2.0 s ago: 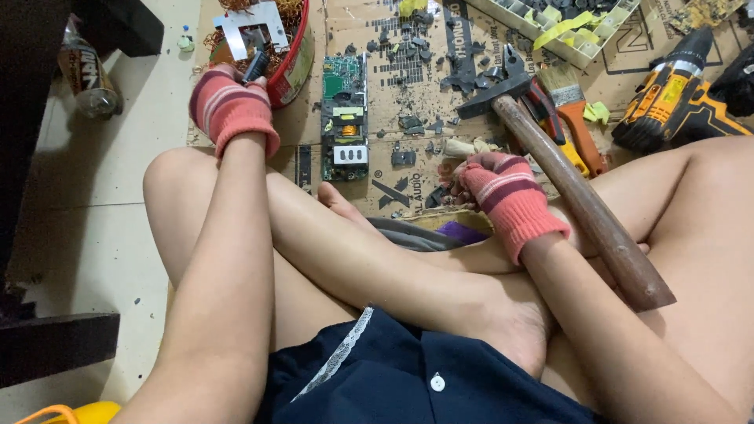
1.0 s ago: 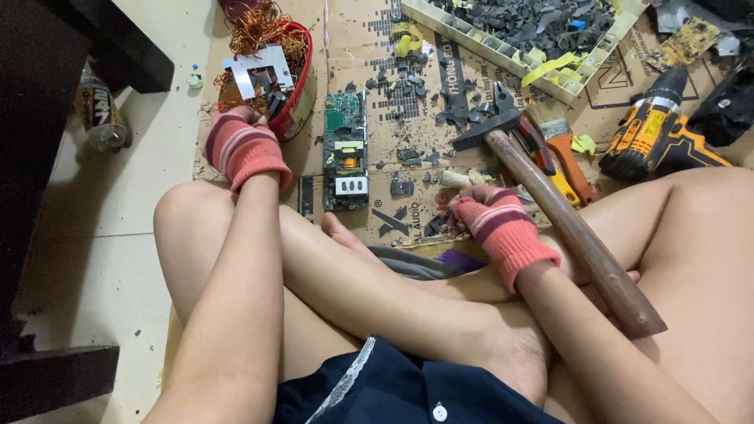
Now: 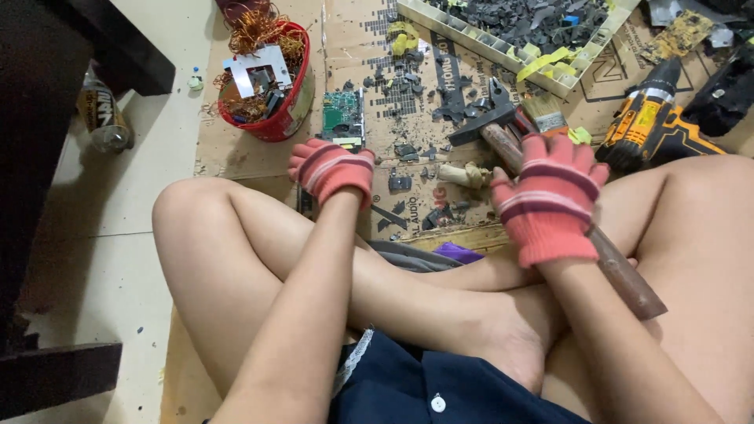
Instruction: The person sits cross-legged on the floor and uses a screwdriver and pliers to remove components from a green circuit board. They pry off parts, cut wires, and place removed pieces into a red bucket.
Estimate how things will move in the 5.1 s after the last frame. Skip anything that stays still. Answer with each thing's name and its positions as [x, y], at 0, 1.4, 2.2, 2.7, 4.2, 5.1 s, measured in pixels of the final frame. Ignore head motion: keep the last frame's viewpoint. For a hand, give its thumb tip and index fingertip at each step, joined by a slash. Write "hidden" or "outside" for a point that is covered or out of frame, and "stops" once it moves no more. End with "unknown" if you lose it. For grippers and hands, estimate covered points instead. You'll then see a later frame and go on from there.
green circuit board: [344, 139] [411, 169] [415, 169] [421, 172] [420, 168] [428, 169]
wooden-handled hammer: [556, 203] [659, 110] stops
screwdriver with cream handle: [462, 175] [454, 191] [499, 171] [491, 183] [484, 178] [490, 165]
left hand: [364, 153]/[314, 150] [418, 195]/[386, 142] [426, 202]/[388, 150] [428, 201]/[397, 158] [423, 187]/[407, 163] [427, 199]/[407, 162]
right hand: [498, 173]/[522, 153] [468, 201]/[482, 183] [513, 167]/[524, 148] [506, 189]/[518, 164] [490, 192]/[490, 182] [494, 175]/[497, 169]

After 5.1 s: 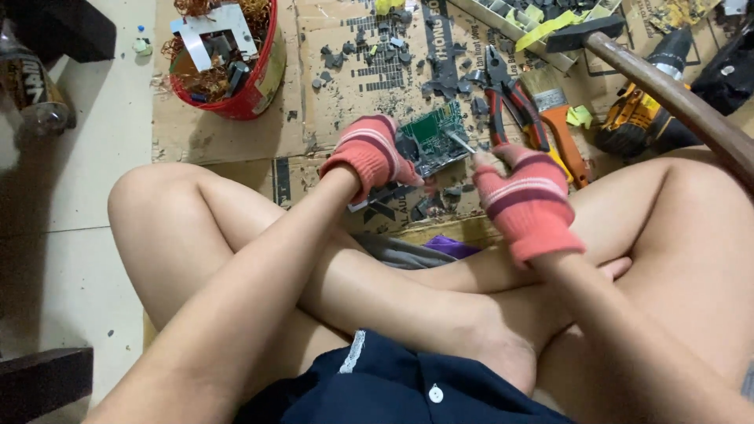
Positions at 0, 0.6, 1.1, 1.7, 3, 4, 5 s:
screwdriver with cream handle: [478, 154] [462, 156] [454, 159] [453, 163] [490, 129] [444, 166] [437, 177]
left hand: [410, 188]/[388, 144] [413, 178]/[390, 142] [413, 180]/[387, 137] [411, 173]/[385, 135] [417, 187]/[389, 153] [431, 193]/[406, 157] [418, 188]/[395, 156]
right hand: [482, 165]/[485, 155] [459, 172]/[465, 157] [453, 170]/[453, 159] [446, 167]/[451, 163] [494, 139]/[500, 124] [447, 186]/[459, 176] [431, 190]/[444, 181]

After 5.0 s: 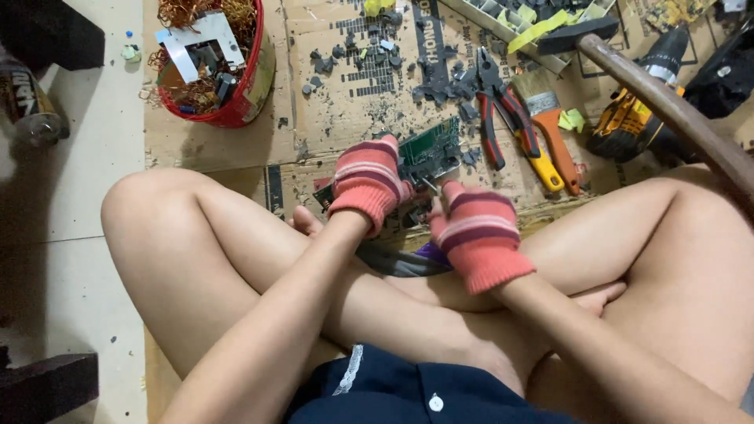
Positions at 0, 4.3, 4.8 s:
screwdriver with cream handle: [439, 194] [469, 185] [470, 190]
right hand: [433, 209]/[446, 197] [472, 194]/[475, 189] [469, 199]/[475, 192]

